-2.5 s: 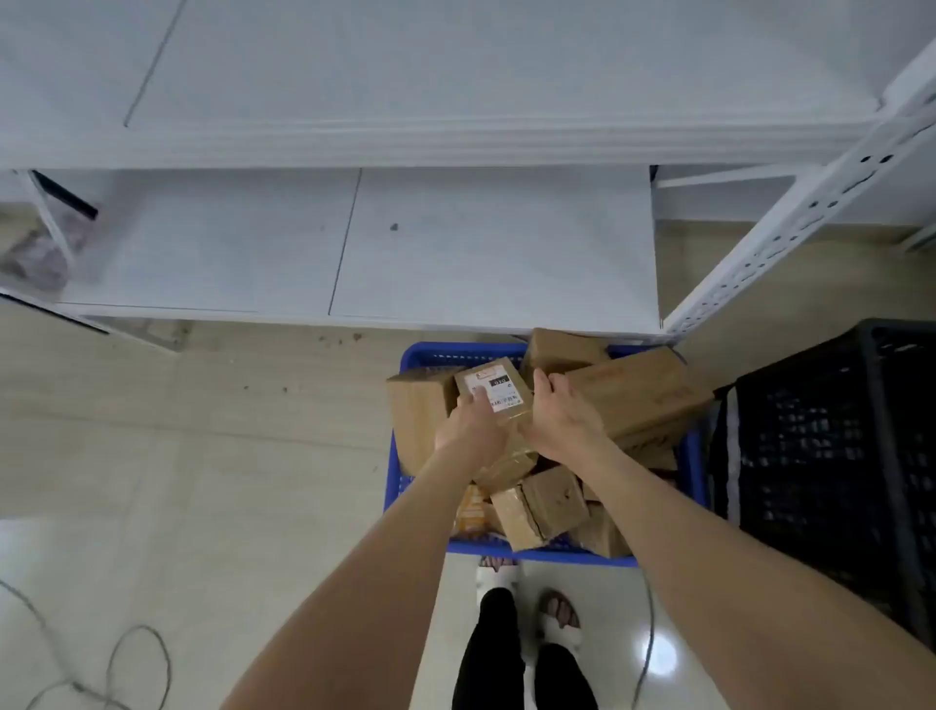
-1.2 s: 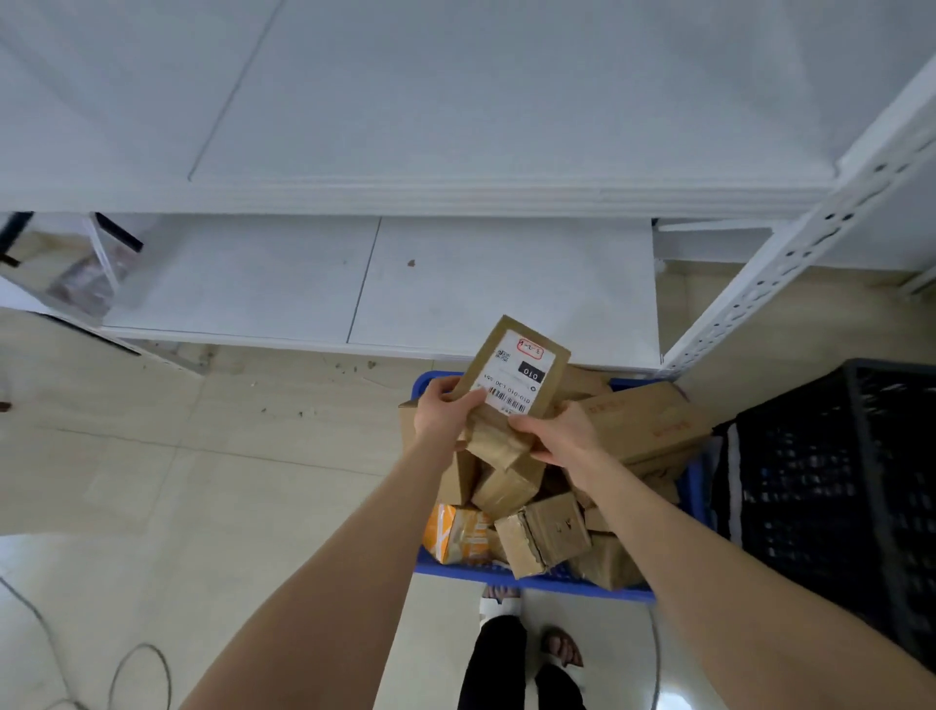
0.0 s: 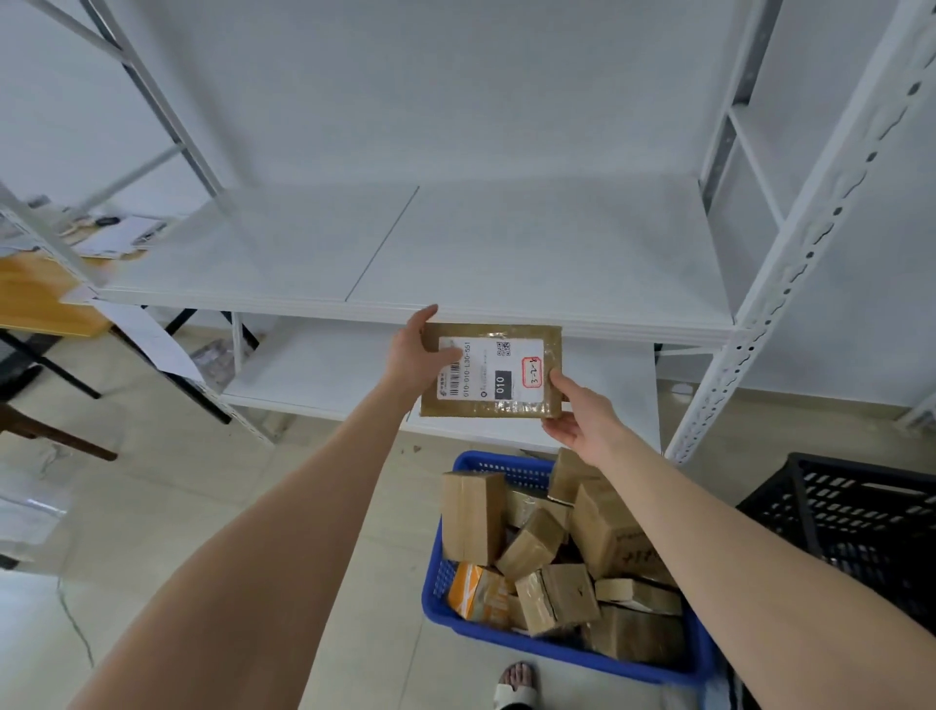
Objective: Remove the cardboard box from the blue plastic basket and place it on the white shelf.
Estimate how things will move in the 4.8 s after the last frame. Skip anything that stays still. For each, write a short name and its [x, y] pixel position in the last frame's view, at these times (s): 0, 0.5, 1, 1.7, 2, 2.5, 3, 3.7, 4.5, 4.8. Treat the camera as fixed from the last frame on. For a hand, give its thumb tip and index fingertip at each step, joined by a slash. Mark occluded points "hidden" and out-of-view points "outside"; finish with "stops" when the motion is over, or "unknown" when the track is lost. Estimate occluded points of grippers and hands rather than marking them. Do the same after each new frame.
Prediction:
small flat cardboard box with white label: [491, 370] [478, 382] [428, 366] [311, 227] [286, 83] outside outside outside outside outside
left hand: [457, 354]/[435, 309] [453, 337]/[443, 300] [402, 326]/[397, 291] [302, 184]/[312, 143] [272, 10]/outside outside outside outside outside outside
right hand: [547, 380]/[548, 393] [524, 396]/[530, 396] [485, 382]/[475, 394] [370, 251]/[393, 280] [370, 118]/[398, 166] outside outside outside outside outside

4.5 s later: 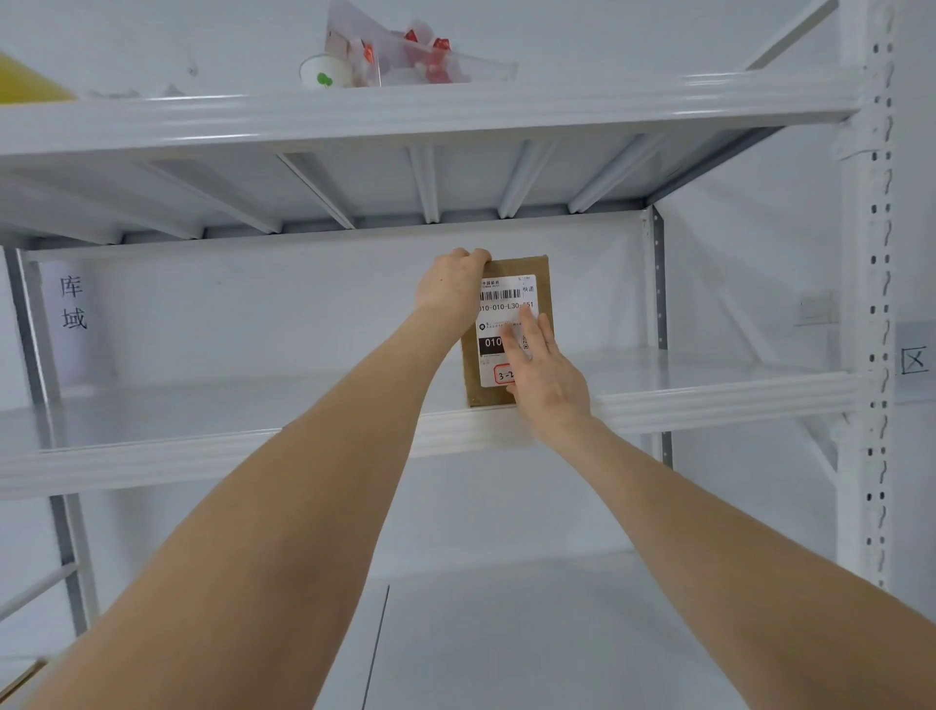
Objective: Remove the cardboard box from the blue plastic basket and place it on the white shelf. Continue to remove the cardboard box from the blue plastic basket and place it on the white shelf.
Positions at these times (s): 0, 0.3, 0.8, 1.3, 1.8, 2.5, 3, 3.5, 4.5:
small flat cardboard box with white label: [507, 331] [504, 332] [500, 329] [497, 333] [531, 348] hidden hidden hidden hidden
left hand: [464, 285]/[481, 251] [463, 286]/[477, 256] [461, 292]/[478, 263] [470, 318]/[479, 281] [548, 529]/[547, 484] outside outside outside outside
right hand: [523, 375]/[507, 311] [521, 369]/[503, 314] [505, 362]/[498, 321] [507, 369]/[510, 332] [581, 543]/[575, 488] outside outside outside outside

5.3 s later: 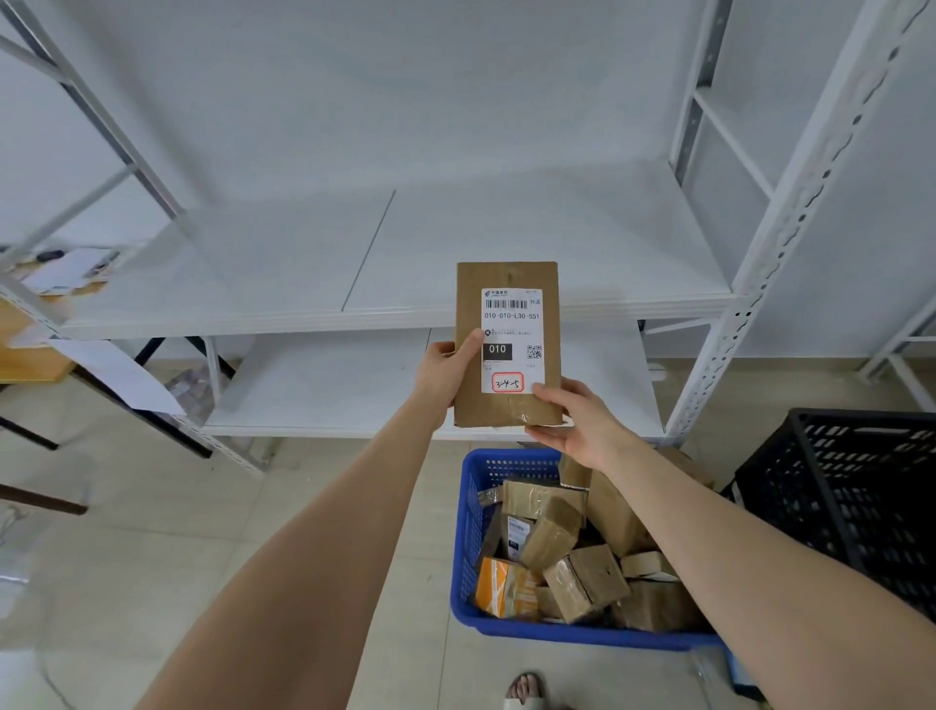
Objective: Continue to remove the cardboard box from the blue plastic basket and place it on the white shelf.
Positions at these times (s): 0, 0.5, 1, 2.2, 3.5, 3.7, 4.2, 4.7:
medium taped cardboard box with white label: [507, 344] [486, 360] [416, 369] [434, 374] [444, 371] [447, 370] [449, 363] [453, 361]
left hand: [482, 332]/[462, 345] [453, 325]/[451, 338] [390, 314]/[387, 308] [421, 366]/[414, 344] [424, 381]/[430, 354] [423, 393]/[437, 364] [425, 385]/[438, 355] [428, 369]/[443, 342]
right hand: [528, 396]/[540, 384] [505, 404]/[528, 387] [436, 410]/[458, 395] [435, 399]/[459, 390] [450, 390]/[465, 359] [455, 388]/[457, 361] [461, 375]/[460, 352] [466, 364]/[462, 340]

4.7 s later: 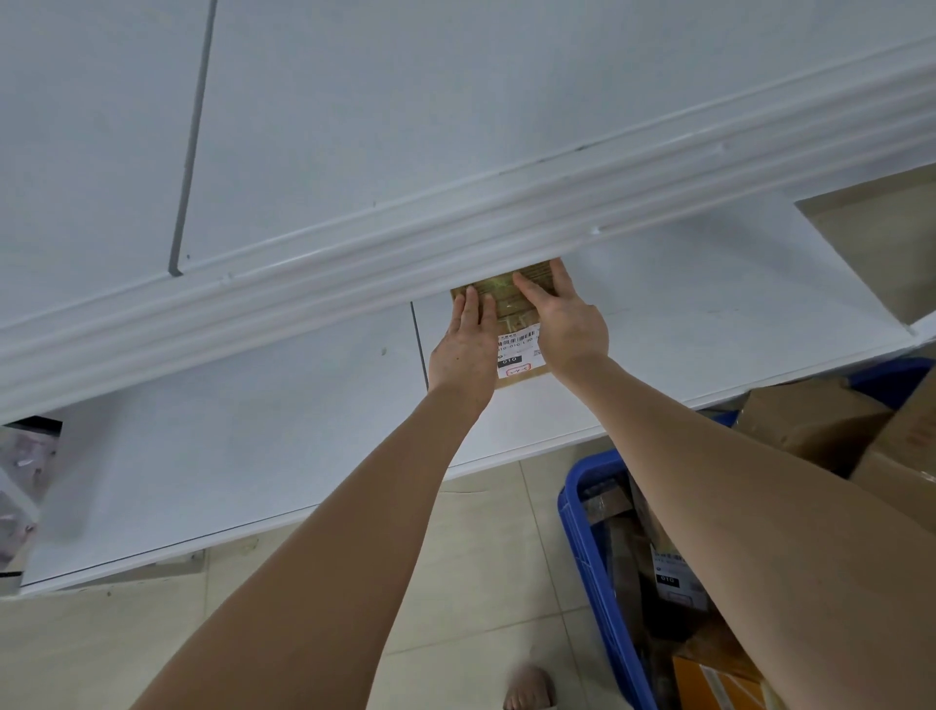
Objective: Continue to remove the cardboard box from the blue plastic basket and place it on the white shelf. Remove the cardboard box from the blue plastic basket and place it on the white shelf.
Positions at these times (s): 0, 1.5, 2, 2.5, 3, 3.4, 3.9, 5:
large cardboard box with red printing: [902, 461] [902, 461] [916, 460] [905, 451] outside [865, 589] [766, 617] [763, 565]
left hand: [469, 354]/[484, 285] outside outside/[875, 425] outside/[930, 460] outside outside outside/[749, 591] [815, 544]/[792, 619]
right hand: [549, 320]/[522, 269] outside outside outside outside outside outside outside

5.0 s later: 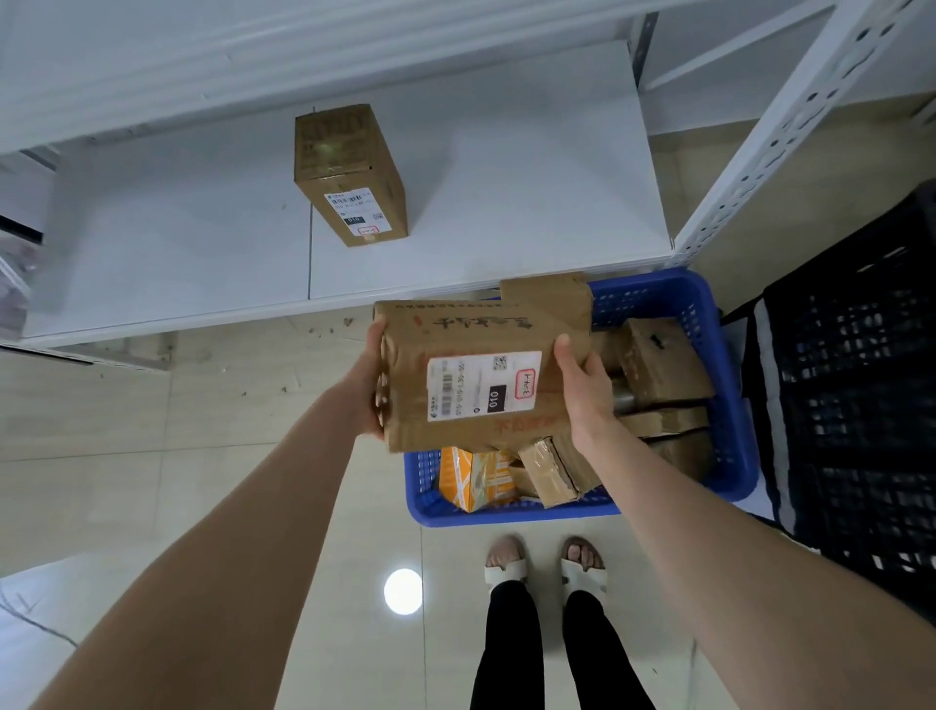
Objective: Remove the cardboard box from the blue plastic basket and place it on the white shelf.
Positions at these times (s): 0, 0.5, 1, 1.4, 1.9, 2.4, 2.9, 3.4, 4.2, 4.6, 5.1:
large cardboard box with red printing: [475, 376] [493, 348] [442, 265] [264, 131] outside outside outside [20, 342] [30, 286] [54, 261] [64, 256]
left hand: [390, 313]/[412, 371] [432, 302]/[402, 300] [383, 124]/[328, 75] outside unknown
right hand: [562, 336]/[565, 349] [577, 338]/[603, 338] [553, 306]/[565, 329] [437, 207]/[440, 277] outside unknown

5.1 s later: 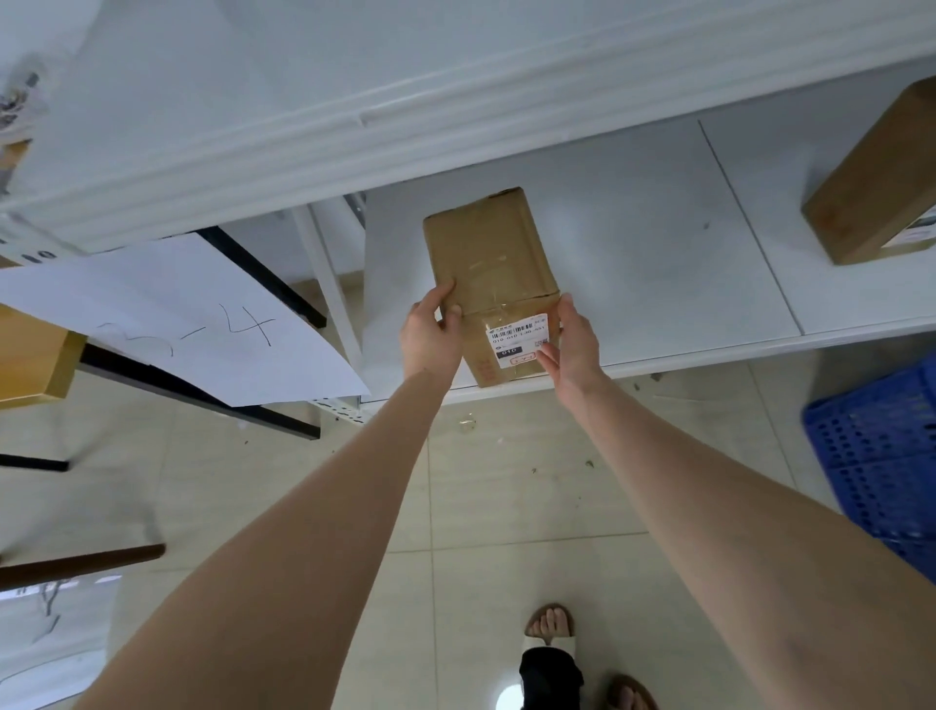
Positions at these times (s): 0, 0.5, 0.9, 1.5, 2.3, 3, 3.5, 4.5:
left hand: [448, 304]/[449, 278] [458, 321]/[454, 262] [477, 349]/[482, 283] [474, 321]/[478, 263] [499, 322]/[508, 263] outside outside outside
right hand: [564, 298]/[545, 313] [548, 298]/[579, 254] [535, 331]/[517, 275] [514, 309]/[509, 248] [577, 317]/[562, 245] outside outside outside

